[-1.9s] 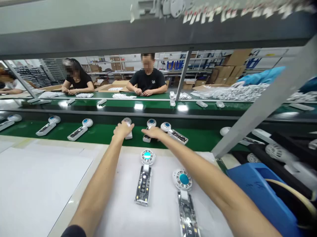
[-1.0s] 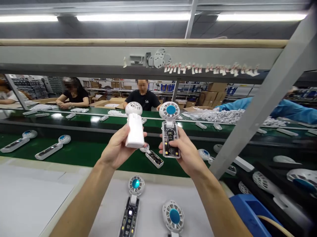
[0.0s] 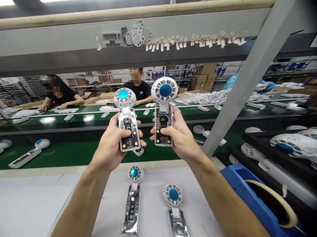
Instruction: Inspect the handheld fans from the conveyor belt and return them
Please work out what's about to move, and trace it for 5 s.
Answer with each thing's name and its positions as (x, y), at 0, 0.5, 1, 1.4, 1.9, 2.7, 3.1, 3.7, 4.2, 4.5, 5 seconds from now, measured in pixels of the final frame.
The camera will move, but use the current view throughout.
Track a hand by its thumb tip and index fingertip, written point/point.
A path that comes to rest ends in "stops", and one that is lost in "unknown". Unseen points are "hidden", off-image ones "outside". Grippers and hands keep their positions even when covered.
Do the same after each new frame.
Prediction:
white handheld fan with blue hub: (128, 120) (129, 117) (126, 116) (123, 118) (123, 120) (103, 124) (97, 125) (38, 153) stops
white handheld fan with blue hub: (164, 112) (159, 113) (150, 110) (143, 116) (148, 115) (188, 120) (202, 122) (160, 143) stops
white handheld fan with blue hub: (138, 150) (138, 150) (138, 150) (138, 150) (138, 150) (138, 150) (138, 150) (69, 150) (57, 144) (63, 120) hidden
white handheld fan with blue hub: hidden hidden hidden hidden (142, 147) (142, 147) (142, 147) (142, 147) (123, 147) (136, 124) (157, 115)
left hand: (133, 130)/(129, 113) (140, 133)/(132, 111) (138, 134)/(131, 113) (140, 137)/(132, 114) (138, 131)/(132, 115) unknown
right hand: (159, 129)/(165, 104) (158, 130)/(163, 103) (158, 131)/(160, 106) (156, 136)/(157, 106) (159, 128)/(161, 105) unknown

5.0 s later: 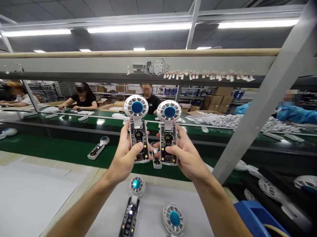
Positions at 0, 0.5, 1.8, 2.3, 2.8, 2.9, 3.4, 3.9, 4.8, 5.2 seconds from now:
white handheld fan with blue hub: (138, 129) (120, 132) (102, 140) (97, 138) (116, 141) (124, 150) (117, 153) stops
white handheld fan with blue hub: (169, 132) (157, 132) (144, 135) (156, 138) (165, 140) (161, 152) (151, 152) stops
white handheld fan with blue hub: (168, 155) (168, 155) (168, 155) (168, 155) (168, 155) (168, 155) (94, 144) (102, 141) (134, 127) (130, 127)
white handheld fan with blue hub: (214, 167) (214, 167) (214, 167) (214, 167) (214, 167) (214, 167) (214, 167) (142, 153) (172, 128) (165, 131)
left hand: (144, 140)/(135, 121) (144, 142)/(136, 123) (138, 140)/(131, 121) (115, 129)/(110, 132) (135, 134)/(130, 133) (137, 142)/(134, 141) (111, 141)/(106, 139) unknown

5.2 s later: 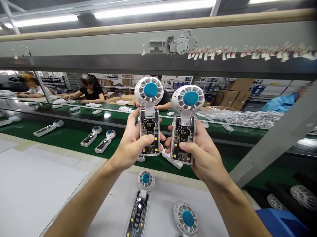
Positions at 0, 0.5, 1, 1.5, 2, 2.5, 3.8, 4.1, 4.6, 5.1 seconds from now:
white handheld fan with blue hub: (150, 116) (148, 117) (145, 116) (146, 118) (121, 128) (138, 129) (98, 139) stops
white handheld fan with blue hub: (185, 124) (185, 125) (187, 124) (181, 127) (201, 146) hidden (173, 160) stops
white handheld fan with blue hub: (171, 158) (171, 158) (171, 158) (171, 158) (171, 158) (171, 158) (123, 136) (151, 127) (183, 152) (177, 147)
left hand: (159, 134)/(147, 110) (157, 135)/(146, 110) (154, 131)/(144, 110) (154, 132)/(146, 114) (135, 120)/(131, 123) (153, 130)/(147, 128) (129, 127)/(128, 129) (154, 132)/(151, 120) (184, 167)/(172, 135) (184, 161)/(164, 132)
right hand: (178, 141)/(181, 115) (180, 143)/(180, 117) (180, 142)/(179, 118) (177, 142)/(177, 121) (184, 135)/(188, 135) unknown

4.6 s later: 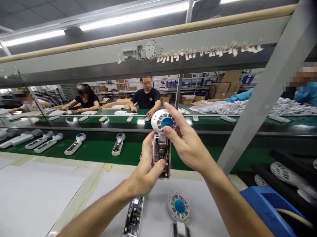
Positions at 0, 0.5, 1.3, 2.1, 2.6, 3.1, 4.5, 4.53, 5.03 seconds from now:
white handheld fan with blue hub: (162, 144) (158, 140) (152, 136) (159, 139) (179, 130) (195, 123) hidden hidden (133, 148)
white handheld fan with blue hub: (135, 212) (135, 212) (135, 212) (135, 212) (135, 212) (135, 212) (151, 157) (152, 157) (153, 154)
left hand: (165, 157)/(155, 131) (163, 151)/(149, 129) (158, 150)/(145, 126) (159, 155)/(150, 128) (127, 133)/(129, 126) (149, 176)/(144, 166) (115, 119)/(120, 132) (116, 119)/(120, 132) (119, 122)/(121, 135)
right hand: (163, 126)/(163, 103) (156, 131)/(162, 105) (155, 129)/(167, 104) (150, 140)/(152, 137) unknown

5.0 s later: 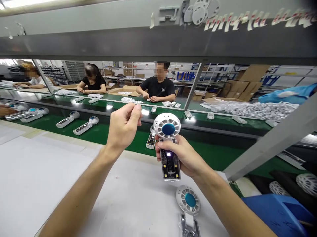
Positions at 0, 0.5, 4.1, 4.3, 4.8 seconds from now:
left hand: (140, 106)/(140, 121) (142, 107)/(141, 122) (156, 129)/(159, 127) (155, 129)/(158, 129) (178, 151)/(175, 146)

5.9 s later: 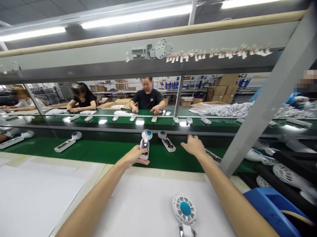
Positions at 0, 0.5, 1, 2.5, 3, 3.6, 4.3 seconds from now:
white handheld fan with blue hub: (145, 146) (135, 144) (124, 149) stops
white handheld fan with blue hub: (166, 141) (166, 141) (166, 137) hidden (130, 112) (127, 119) (125, 124)
white handheld fan with blue hub: (210, 155) (197, 151) (194, 138) (172, 120) (172, 121) (168, 125) (177, 120)
left hand: (148, 148)/(148, 151) (145, 144)/(141, 143) (166, 135)/(164, 137) (155, 140)/(146, 117) (155, 137)/(145, 117) (156, 136)/(146, 119) (154, 130)/(146, 126)
right hand: (181, 142)/(186, 137) (191, 153)/(194, 153) (182, 134)/(180, 138) (174, 139)/(175, 112) (176, 139)/(173, 114) (173, 139)/(170, 114) (176, 133)/(179, 111)

